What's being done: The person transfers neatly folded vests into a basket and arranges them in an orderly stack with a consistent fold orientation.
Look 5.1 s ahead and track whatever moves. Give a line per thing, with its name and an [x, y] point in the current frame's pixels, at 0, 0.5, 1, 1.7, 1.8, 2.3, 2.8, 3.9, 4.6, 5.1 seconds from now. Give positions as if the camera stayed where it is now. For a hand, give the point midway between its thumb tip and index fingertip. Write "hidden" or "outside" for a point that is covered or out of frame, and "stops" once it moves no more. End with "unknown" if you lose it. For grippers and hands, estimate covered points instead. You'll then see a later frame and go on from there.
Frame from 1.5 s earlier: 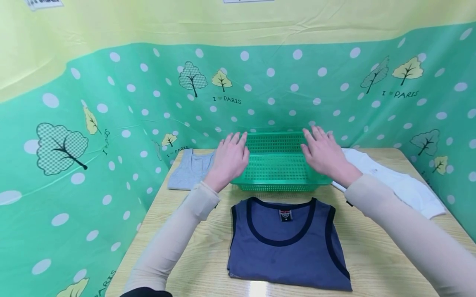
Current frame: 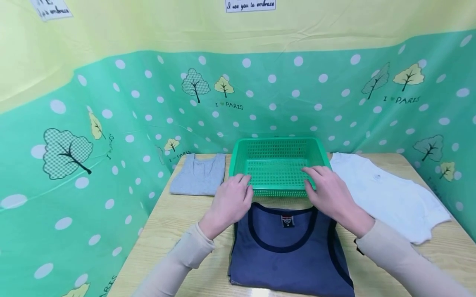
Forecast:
left hand: [249, 181] [246, 196] [243, 208] [243, 214] [244, 214] [245, 215] [247, 214] [247, 217] [247, 228] [244, 230]
right hand: [303, 175] [310, 188] [326, 212] [330, 241] [328, 241] [324, 242] [324, 230] unknown

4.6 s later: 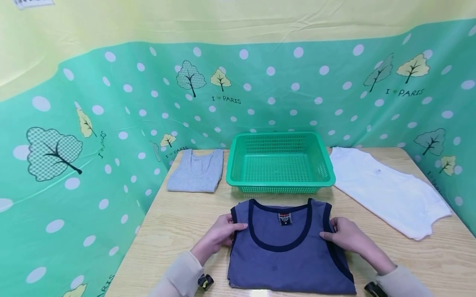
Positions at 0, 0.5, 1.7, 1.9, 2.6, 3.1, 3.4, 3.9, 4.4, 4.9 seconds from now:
folded navy vest with dark trim: [286, 248] [286, 249] [287, 248] [287, 249] [289, 249] [289, 246] [289, 243] [289, 237] [291, 228] [290, 218]
left hand: [245, 225] [242, 227] [245, 233] [245, 233] [245, 232] [244, 231] [243, 227] [242, 220] [242, 212] [241, 201]
right hand: [326, 235] [324, 234] [323, 233] [323, 234] [326, 234] [330, 227] [332, 223] [332, 219] [334, 211] [334, 205]

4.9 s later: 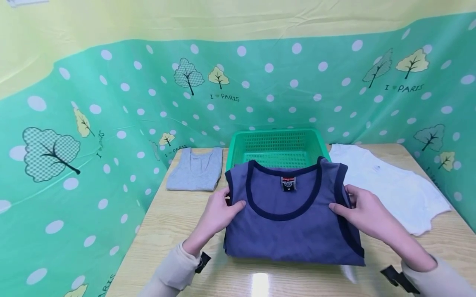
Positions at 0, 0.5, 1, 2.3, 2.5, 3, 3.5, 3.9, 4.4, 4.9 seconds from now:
folded navy vest with dark trim: [289, 215] [287, 206] [284, 195] [281, 166] [281, 163] [280, 153] [278, 147] [279, 148] [278, 154] [276, 157]
left hand: [241, 199] [240, 191] [237, 182] [237, 156] [237, 152] [237, 143] [237, 137] [240, 136] [241, 144] [242, 146]
right hand: [334, 202] [331, 194] [327, 185] [320, 158] [320, 154] [317, 142] [314, 136] [313, 136] [308, 143] [304, 149]

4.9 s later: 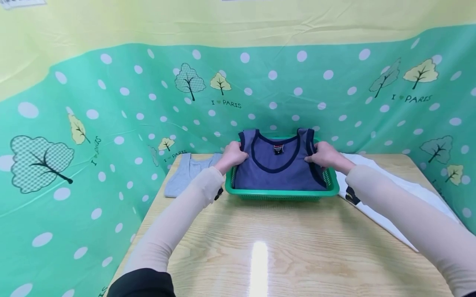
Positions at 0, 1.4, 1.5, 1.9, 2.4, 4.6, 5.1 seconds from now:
left hand: [243, 154] [243, 151] [244, 151] [241, 150] [246, 154] [253, 173] [244, 177]
right hand: [307, 158] [306, 161] [306, 161] [310, 155] [310, 156] [298, 166] unknown

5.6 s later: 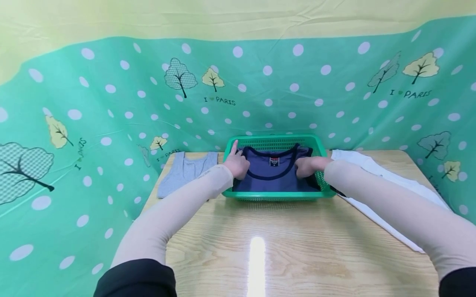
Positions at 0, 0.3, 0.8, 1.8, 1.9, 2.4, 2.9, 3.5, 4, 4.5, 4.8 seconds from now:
left hand: [238, 175] [239, 177] [241, 179] [238, 184] [238, 185] [253, 182] [268, 181] [284, 205] [296, 222] [304, 227] [312, 228]
right hand: [298, 174] [299, 181] [291, 182] [292, 187] [292, 187] [290, 174] [298, 176] [304, 198] [310, 221] [315, 224] [322, 221]

